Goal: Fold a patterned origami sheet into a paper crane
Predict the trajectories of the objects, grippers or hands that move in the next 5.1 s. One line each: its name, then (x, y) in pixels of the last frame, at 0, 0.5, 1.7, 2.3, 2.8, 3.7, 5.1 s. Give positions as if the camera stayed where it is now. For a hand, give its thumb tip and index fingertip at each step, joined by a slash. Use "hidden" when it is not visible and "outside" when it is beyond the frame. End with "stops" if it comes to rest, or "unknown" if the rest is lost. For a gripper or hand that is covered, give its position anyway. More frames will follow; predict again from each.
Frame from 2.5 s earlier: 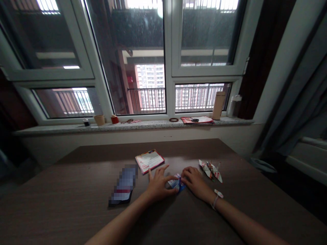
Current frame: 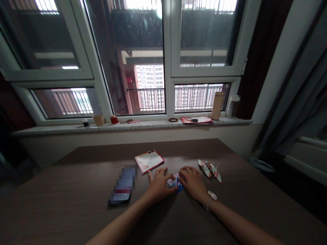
left hand: (177, 189)/(174, 181) (178, 188)/(175, 178) (177, 188)/(176, 178) (178, 188)/(176, 177) (177, 186)/(176, 178) (176, 184)/(175, 177) (175, 182)/(175, 179)
right hand: (179, 177)/(179, 176) (180, 176)/(179, 175) (180, 175)/(181, 176) (180, 176)/(181, 175) (185, 173)/(182, 174) (187, 175)/(180, 174) (179, 176)/(179, 176)

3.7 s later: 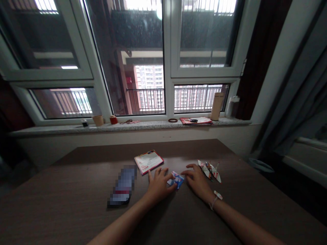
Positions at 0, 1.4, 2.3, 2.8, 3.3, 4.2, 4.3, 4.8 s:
right hand: (187, 176)/(181, 174) (180, 176)/(179, 176) (178, 179)/(179, 176) (178, 186)/(179, 176) (178, 191)/(179, 176) (178, 189)/(179, 176) (178, 190)/(179, 177) (178, 179)/(180, 179)

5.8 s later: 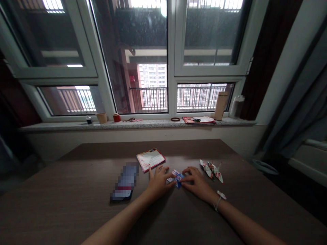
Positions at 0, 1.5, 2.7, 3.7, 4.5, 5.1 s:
right hand: (182, 183)/(179, 182) (182, 176)/(180, 175) (180, 186)/(180, 175) (183, 176)/(179, 174) (182, 181)/(176, 178) (184, 182)/(177, 179)

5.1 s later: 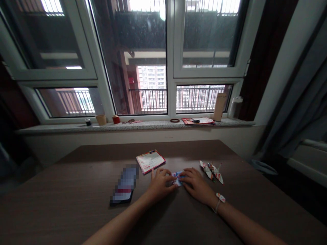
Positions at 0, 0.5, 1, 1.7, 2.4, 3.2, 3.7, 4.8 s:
right hand: (184, 184)/(177, 180) (181, 185)/(178, 184) (183, 183)/(179, 184) (185, 180)/(180, 180) (184, 184)/(179, 183) (187, 177)/(185, 177) (190, 175)/(187, 174) (181, 185)/(178, 184)

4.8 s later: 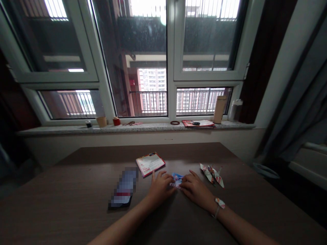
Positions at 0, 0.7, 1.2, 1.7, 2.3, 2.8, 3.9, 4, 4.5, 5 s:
right hand: (181, 189)/(178, 188) (182, 186)/(179, 189) (184, 187)/(179, 187) (184, 182)/(178, 184) (182, 181)/(183, 182) (184, 181)/(181, 179) (182, 183)/(180, 185) (182, 183)/(180, 185) (183, 184)/(181, 186) (184, 186)/(180, 187)

